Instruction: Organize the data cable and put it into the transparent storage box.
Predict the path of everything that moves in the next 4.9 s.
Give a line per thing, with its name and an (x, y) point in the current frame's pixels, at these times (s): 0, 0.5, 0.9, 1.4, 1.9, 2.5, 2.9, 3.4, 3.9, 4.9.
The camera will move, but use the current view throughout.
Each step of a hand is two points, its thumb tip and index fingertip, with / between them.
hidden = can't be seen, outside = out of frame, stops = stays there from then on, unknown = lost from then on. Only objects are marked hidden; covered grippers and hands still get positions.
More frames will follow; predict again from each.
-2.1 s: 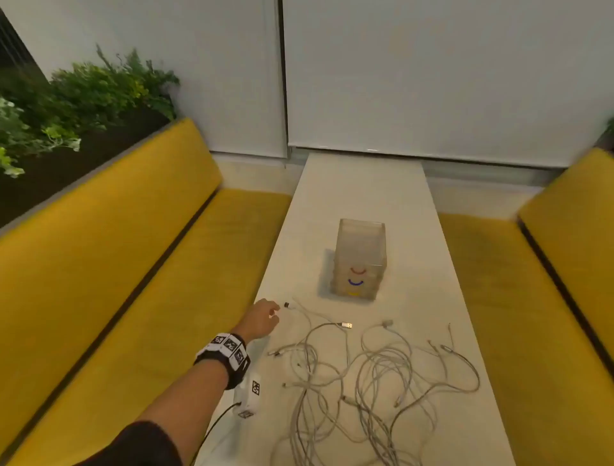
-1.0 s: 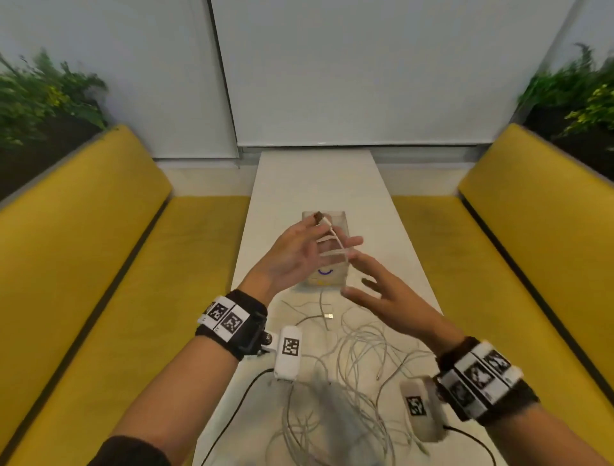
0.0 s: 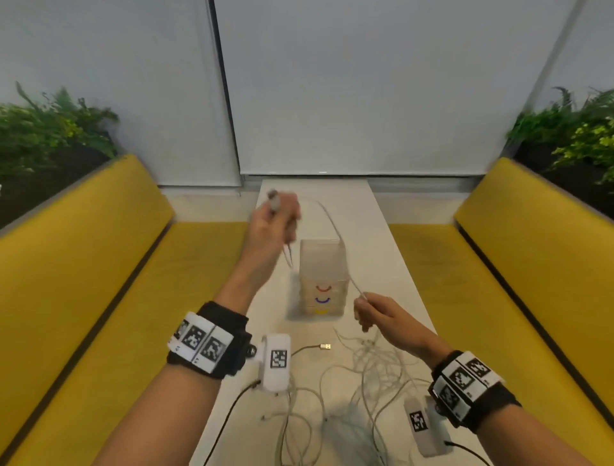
bunch of white data cables: (353, 380) (336, 404) (328, 388) (296, 381) (321, 383) (321, 389) (328, 382) (333, 378) (343, 385) (354, 380)
left hand: (292, 194)/(299, 215) (274, 196)/(271, 220) (274, 245)/(274, 248) (272, 281)/(259, 275) (307, 249)/(311, 264) (301, 222)/(306, 248) (238, 186)/(243, 214) (330, 263)/(318, 282) (274, 205)/(265, 194) (225, 153)/(210, 186)
right hand: (356, 299)/(357, 318) (355, 338)/(369, 390) (342, 337)/(337, 339) (323, 349)/(322, 346) (312, 268)/(306, 264) (293, 264)/(297, 254) (311, 294)/(317, 294) (315, 271)/(314, 278) (354, 291)/(358, 310) (383, 316)/(397, 338)

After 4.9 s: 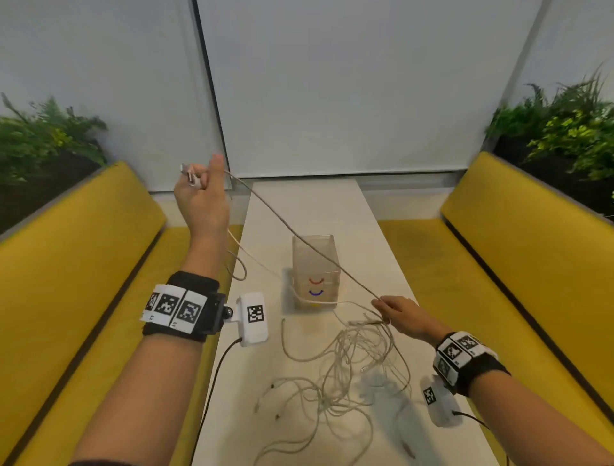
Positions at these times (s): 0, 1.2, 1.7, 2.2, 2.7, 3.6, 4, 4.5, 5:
bunch of white data cables: (345, 356) (315, 340) (304, 363) (313, 360) (321, 364) (324, 350) (326, 351) (330, 358) (325, 362)
left hand: (217, 152)/(205, 182) (266, 230)/(253, 238) (231, 233)/(223, 266) (288, 249)/(282, 266) (230, 211)/(246, 223) (233, 194)/(237, 212) (325, 259)/(322, 286) (247, 187)/(262, 202) (323, 252)/(311, 266)
right hand: (372, 301)/(385, 320) (267, 387)/(260, 380) (256, 344)/(257, 340) (287, 259)/(282, 251) (296, 280)/(299, 291) (338, 292)/(353, 310) (328, 266)/(325, 280) (334, 304)/(343, 322) (336, 294)/(331, 309)

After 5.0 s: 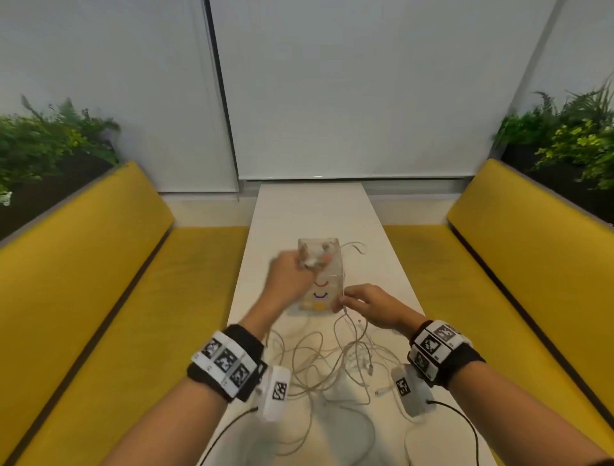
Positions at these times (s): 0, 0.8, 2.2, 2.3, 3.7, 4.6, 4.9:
bunch of white data cables: (328, 363) (331, 363) (313, 349) (312, 351) (323, 360) (313, 371) (317, 368)
left hand: (329, 254)/(317, 268) (275, 211)/(273, 223) (268, 242)/(258, 256) (256, 242)/(243, 251) (263, 220)/(275, 237) (225, 184)/(226, 199) (276, 205)/(261, 202)
right hand: (340, 297)/(335, 311) (355, 326)/(359, 342) (281, 400)/(271, 388) (289, 402)/(272, 385) (314, 274)/(316, 278) (348, 271)/(350, 290) (354, 271)/(350, 283)

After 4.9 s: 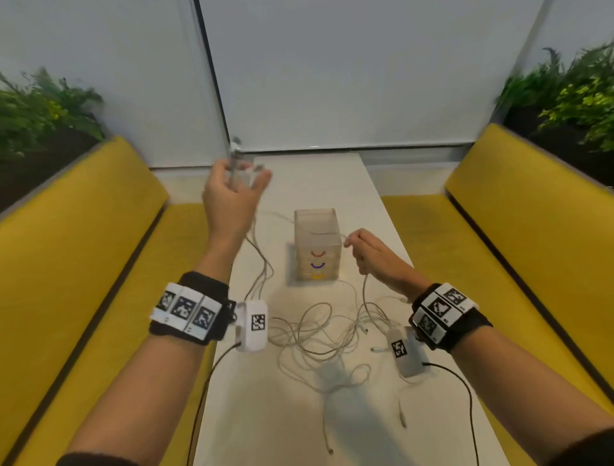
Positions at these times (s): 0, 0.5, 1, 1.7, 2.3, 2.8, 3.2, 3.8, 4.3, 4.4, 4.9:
bunch of white data cables: (315, 331) (325, 331) (320, 333) (319, 329) (321, 327) (331, 327) (328, 323) (333, 320) (338, 323) (340, 323) (336, 314)
left hand: (268, 171)/(252, 168) (324, 264)/(307, 274) (293, 218)/(280, 235) (224, 179)/(229, 186) (313, 247)/(321, 256) (343, 241)/(344, 251) (236, 177)/(249, 191) (204, 158)/(220, 176) (199, 156)/(213, 163) (195, 153)/(209, 160) (256, 164)/(262, 168)
right hand: (350, 238)/(346, 249) (362, 278)/(347, 281) (402, 372)/(387, 373) (357, 382)/(364, 374) (364, 275)/(354, 288) (331, 261)/(326, 274) (370, 277)/(389, 289) (404, 256)/(422, 279) (407, 317)/(407, 309) (407, 324)/(414, 320) (393, 297)/(401, 290)

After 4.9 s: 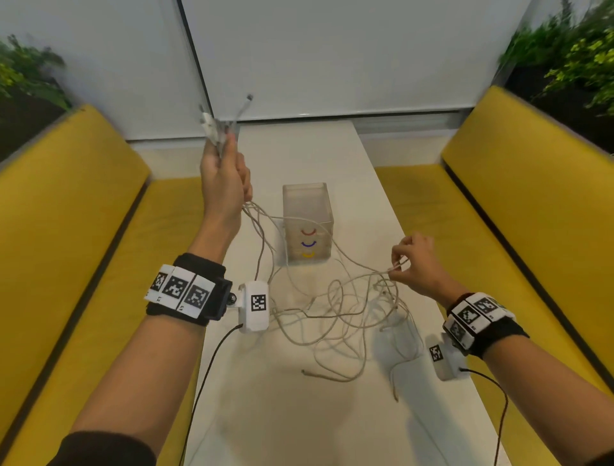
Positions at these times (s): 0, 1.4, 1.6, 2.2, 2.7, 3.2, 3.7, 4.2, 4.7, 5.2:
left hand: (231, 135)/(239, 141) (251, 158)/(256, 170) (256, 169)/(265, 176) (298, 211)/(293, 211) (331, 204)/(320, 206) (262, 163)/(260, 174) (317, 181)/(322, 200) (321, 205)/(318, 216) (310, 185)/(322, 233) (321, 222)/(326, 216)
right hand: (386, 277)/(396, 271) (388, 271)/(398, 237) (396, 287)/(389, 275) (379, 316)/(382, 316) (375, 203)/(362, 194) (408, 162)/(398, 154) (327, 195)/(326, 196) (327, 199)/(323, 206) (323, 197)/(320, 218) (311, 202)/(319, 209)

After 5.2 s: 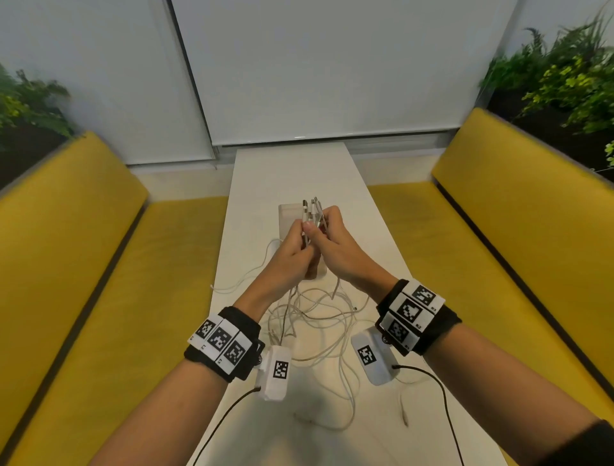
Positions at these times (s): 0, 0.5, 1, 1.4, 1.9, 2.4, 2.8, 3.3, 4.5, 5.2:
bunch of white data cables: (315, 312) (316, 309) (314, 311) (318, 309) (310, 313) (308, 315) (309, 315) (293, 304) (323, 312) (299, 298)
left hand: (315, 240)/(319, 234) (308, 244)/(322, 228) (318, 218)/(316, 223) (317, 224)/(318, 223) (313, 199)/(300, 184) (305, 224)/(287, 186) (310, 224)/(314, 225) (248, 168)/(245, 163) (337, 268)/(351, 253) (282, 221)/(270, 203)
right hand: (305, 221)/(313, 227) (303, 229)/(312, 233) (321, 216)/(316, 234) (314, 234)/(315, 241) (310, 269)/(320, 293) (310, 286)/(320, 311) (320, 284)/(320, 300) (344, 281)/(354, 298) (337, 266)/(331, 278) (359, 272)/(369, 289)

